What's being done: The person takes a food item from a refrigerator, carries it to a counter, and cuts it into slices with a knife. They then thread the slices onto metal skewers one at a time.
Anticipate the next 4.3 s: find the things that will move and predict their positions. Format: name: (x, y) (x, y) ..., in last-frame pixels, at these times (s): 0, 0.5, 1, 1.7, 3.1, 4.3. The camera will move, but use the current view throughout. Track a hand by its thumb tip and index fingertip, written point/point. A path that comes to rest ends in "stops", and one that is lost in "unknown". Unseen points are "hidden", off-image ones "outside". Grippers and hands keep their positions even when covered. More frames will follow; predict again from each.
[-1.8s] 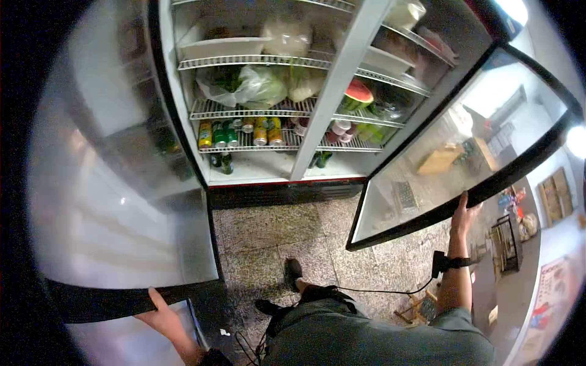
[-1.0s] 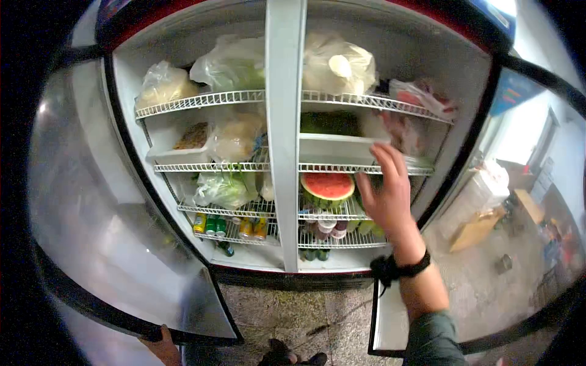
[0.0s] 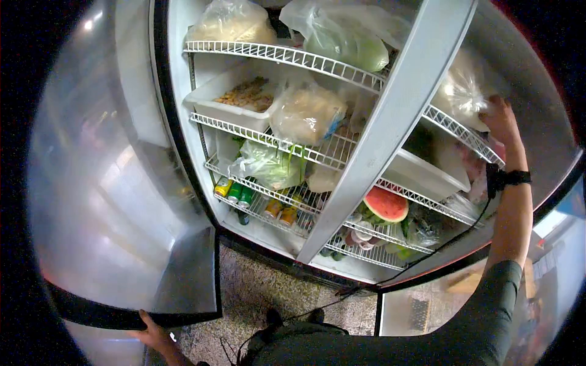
left-hinged glass fridge door: (119, 183) (110, 196) (137, 217) (149, 250) (137, 234) (143, 240)
left hand: (140, 309)/(129, 313) (150, 314)/(139, 325) (150, 313)/(139, 320) (172, 324)/(156, 334) (107, 317)/(99, 317) (112, 326)/(103, 325)
right hand: (484, 112)/(487, 92) (484, 109)/(486, 85) (458, 71)/(463, 64) (437, 120)/(446, 107) (309, 170)/(314, 173) (318, 168)/(323, 171)

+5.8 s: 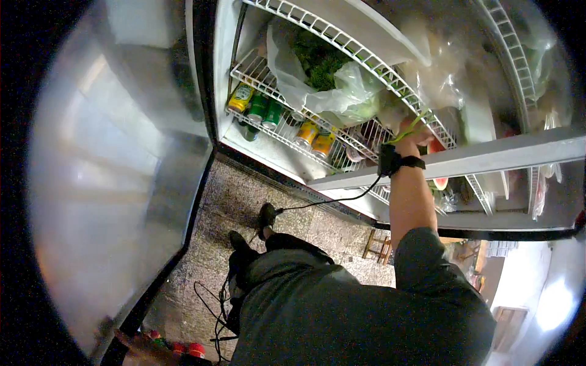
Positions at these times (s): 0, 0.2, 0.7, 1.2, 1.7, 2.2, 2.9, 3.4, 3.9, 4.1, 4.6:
left-hinged glass fridge door: (114, 169) (114, 165) (122, 165) (158, 201) (346, 156) (331, 131) (358, 69) stops
right-hinged glass fridge door: (490, 238) (490, 238) (490, 238) (490, 238) (490, 238) (490, 238) (458, 205) (477, 231) (473, 251) (474, 251) (467, 205)
white cylindrical vegetable piece: hidden (404, 139) (388, 172) (401, 247) (438, 268) (473, 258) (496, 215) (493, 246) (483, 291) (475, 314) (431, 335)
left hand: (131, 331)/(121, 330) (128, 328)/(118, 327) (124, 326)/(113, 323) (223, 344)/(206, 346) (417, 218)/(400, 210) (411, 166)/(392, 154) (414, 305)/(410, 306) (417, 306)/(410, 306) (452, 333)/(456, 323) (429, 345)/(429, 334) outside
right hand: (423, 112)/(421, 112) (418, 123)/(415, 121) (402, 177)/(390, 166) (409, 246)/(402, 241) (445, 270)/(440, 264) (474, 260)/(472, 256) (498, 215)/(495, 212) (485, 277)/(491, 276) (478, 309)/(481, 299) (473, 314)/(469, 312) (441, 342)/(447, 322)

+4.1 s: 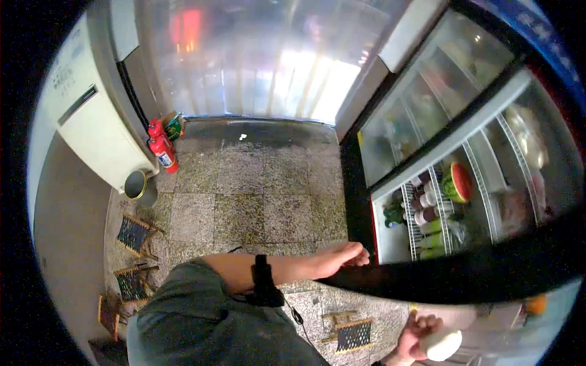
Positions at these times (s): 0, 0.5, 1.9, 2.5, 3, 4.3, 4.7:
right-hinged glass fridge door: (467, 288) (472, 203) stops
white cylindrical vegetable piece: (442, 345) (400, 149) (385, 142) (327, 99) (271, 67) outside outside
thin white cigarette: hidden (256, 161) (311, 59) hidden hidden hidden hidden
left hand: (361, 253)/(370, 256) (260, 165)/(258, 164) (311, 58)/(310, 60) (308, 47)/(310, 50) (265, 66)/(282, 66) outside outside
right hand: (441, 338)/(439, 317) (408, 145)/(421, 144) (389, 136)/(390, 148) (293, 102)/(288, 111) (274, 65)/(276, 73) (148, 247)/(146, 247) outside

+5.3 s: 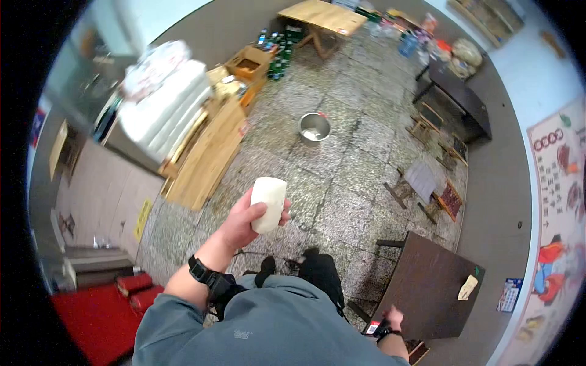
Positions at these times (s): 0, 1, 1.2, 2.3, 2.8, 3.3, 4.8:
white cylindrical vegetable piece: (267, 203) (402, 27) (409, 21) outside outside outside outside
left hand: (264, 201)/(277, 184) (405, 26)/(400, 27) (413, 20)/(408, 21) outside outside outside outside
right hand: (383, 308)/(385, 310) (435, 127)/(438, 130) (431, 122)/(432, 126) (421, 41)/(422, 42) outside outside outside

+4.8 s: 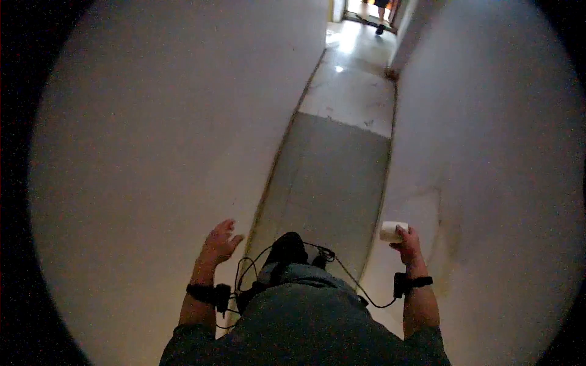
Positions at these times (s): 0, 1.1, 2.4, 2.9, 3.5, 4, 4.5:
white cylindrical vegetable piece: (394, 231) (502, 144) outside outside outside (145, 10) (103, 55)
left hand: (242, 235)/(232, 220) (411, 2)/(388, 3) outside outside outside (152, 2)/(141, 9) (108, 50)/(100, 58)
right hand: (397, 226)/(397, 225) (500, 137)/(499, 145) outside outside outside (145, 10)/(141, 18) (101, 57)/(99, 67)

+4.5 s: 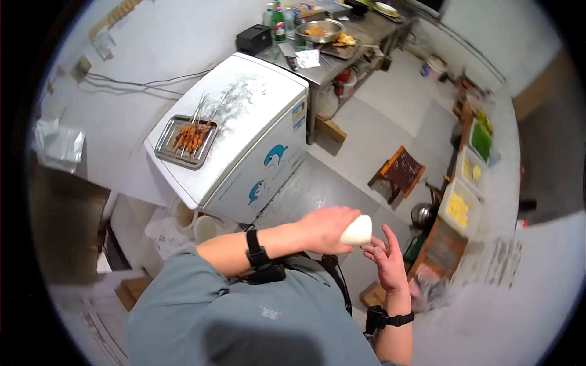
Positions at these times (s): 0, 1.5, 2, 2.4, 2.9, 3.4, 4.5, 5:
white cylindrical vegetable piece: (357, 231) (368, 51) (401, 47) (416, 46) (454, 60) (478, 76) (477, 73) (469, 60)
thin white cigarette: hidden hidden (435, 111) (451, 115) (467, 129) (462, 131) (488, 134) hidden
left hand: (347, 246)/(358, 213) (371, 57)/(366, 49) (403, 49)/(398, 44) (417, 48)/(415, 43) (453, 61)/(455, 60) (476, 74)/(479, 78) (477, 72)/(477, 73) (469, 60)/(468, 60)
right hand: (375, 244)/(380, 225) (432, 145)/(432, 149) (440, 112)/(439, 114) (452, 116)/(451, 120) (465, 127)/(461, 130) (462, 129)/(459, 130) (484, 129)/(483, 131) (471, 137)/(470, 139)

